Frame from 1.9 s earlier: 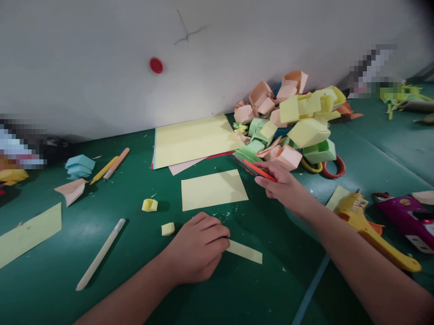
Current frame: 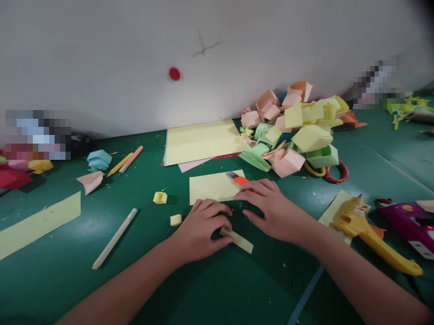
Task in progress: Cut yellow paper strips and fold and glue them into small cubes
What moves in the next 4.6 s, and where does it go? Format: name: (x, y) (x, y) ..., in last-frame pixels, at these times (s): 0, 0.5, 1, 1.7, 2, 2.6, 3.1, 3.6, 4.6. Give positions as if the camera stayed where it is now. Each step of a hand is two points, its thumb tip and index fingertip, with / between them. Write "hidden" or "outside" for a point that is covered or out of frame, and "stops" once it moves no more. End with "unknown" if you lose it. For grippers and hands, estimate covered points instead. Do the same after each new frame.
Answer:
narrow yellow paper strip: (237, 239) (233, 233) (229, 229) (226, 223) (227, 222) stops
left hand: (230, 238)/(229, 233) (224, 233)/(226, 228) (213, 228)/(219, 228) (203, 245)/(217, 234) (202, 241)/(214, 233) (202, 231)/(207, 217) (214, 224)/(212, 221) (219, 227)/(214, 221) (218, 228)/(220, 223)
right hand: (247, 211)/(235, 202) (236, 245)/(233, 227) (250, 215)/(223, 223) (252, 216)/(219, 226) (253, 216)/(221, 226) (235, 229)/(221, 212) (234, 223)/(234, 223) (242, 225)/(241, 216) (240, 219)/(242, 223)

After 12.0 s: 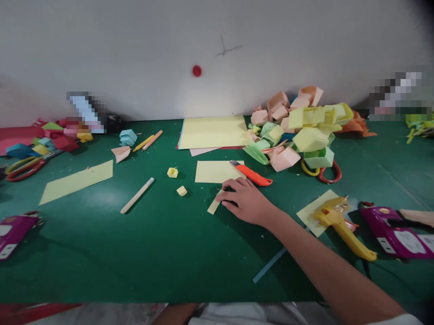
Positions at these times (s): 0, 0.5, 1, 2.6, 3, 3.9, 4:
yellow hot glue gun: (336, 218) (336, 218) (336, 218) (326, 193) (296, 192) (339, 195) (349, 196)
wide yellow paper scrap: (317, 213) (317, 213) (317, 213) (317, 198) (278, 195) (263, 208) (267, 208)
right hand: (225, 201)/(218, 201) (226, 201)/(216, 200) (228, 200)/(217, 199) (304, 196)/(308, 192) (302, 209)/(300, 192) (312, 196)/(311, 194) (321, 196)/(317, 193)

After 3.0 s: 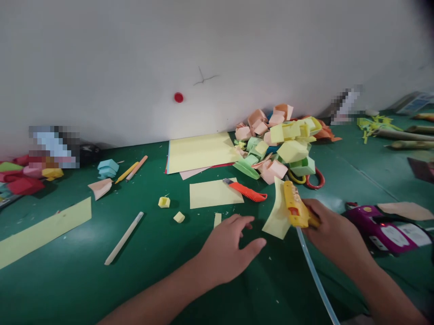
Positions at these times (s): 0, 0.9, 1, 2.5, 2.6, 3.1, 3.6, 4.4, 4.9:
yellow hot glue gun: (296, 206) (337, 208) (346, 208) (314, 203) (329, 204) (356, 211) (294, 201) (267, 202) (266, 201)
wide yellow paper scrap: (279, 211) (269, 229) (272, 229) (281, 221) (287, 218) (284, 227) (242, 258) (251, 253) (252, 252)
left hand: (261, 238)/(253, 219) (257, 230)/(252, 242) (263, 231)/(257, 241) (279, 237)/(281, 216) (295, 242)/(292, 223) (266, 236)/(272, 233) (226, 272)/(226, 271) (237, 277)/(253, 250) (243, 282)/(255, 249)
right hand: (306, 224)/(300, 206) (314, 213)/(311, 209) (322, 212)/(317, 208) (305, 213)/(288, 210) (320, 213)/(301, 210) (344, 215)/(328, 213) (282, 212)/(273, 209) (260, 211)/(253, 214) (258, 210)/(252, 213)

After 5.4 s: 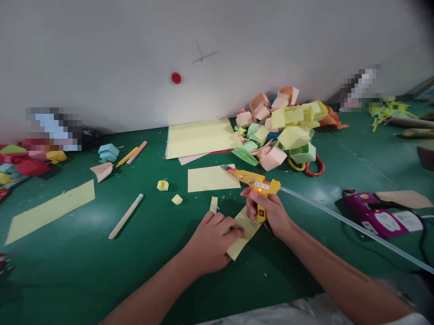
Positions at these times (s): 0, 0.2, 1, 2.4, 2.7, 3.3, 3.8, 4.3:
yellow hot glue gun: (258, 184) (259, 185) (254, 192) (249, 198) (242, 204) (240, 210) (242, 211) (235, 212)
wide yellow paper scrap: (243, 232) (238, 219) (228, 215) (214, 210) (221, 213) (216, 215) (225, 212) (224, 210)
left hand: (232, 246)/(242, 232) (229, 226)/(235, 225) (222, 213)/(205, 188) (207, 211)/(210, 205) (207, 216)/(216, 209) (213, 217)/(225, 217) (226, 230)/(233, 214) (224, 215)/(222, 213)
right hand: (251, 192)/(244, 196) (251, 195)/(244, 198) (238, 210)/(239, 203) (235, 211)/(234, 207) (229, 218)/(231, 216) (227, 228)/(232, 230) (229, 230)/(229, 228) (226, 227)/(225, 224)

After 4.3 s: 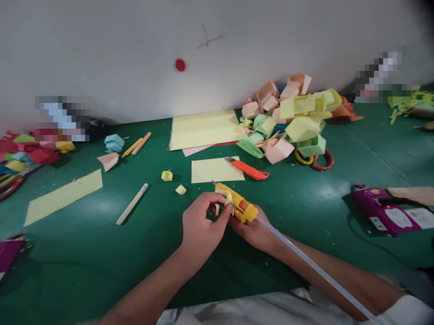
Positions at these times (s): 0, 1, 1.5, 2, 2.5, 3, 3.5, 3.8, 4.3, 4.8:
wide yellow paper scrap: (227, 200) (223, 201) (223, 201) (222, 200) (221, 199) (220, 198) (218, 197) (217, 196) stops
left hand: (227, 205)/(225, 203) (222, 205)/(217, 209) (221, 204)/(215, 209) (221, 204)/(213, 208) (219, 203)/(212, 208) (218, 202)/(210, 209) (216, 202)/(209, 208) (215, 201)/(208, 207) (214, 199)/(206, 206) (213, 197)/(205, 204)

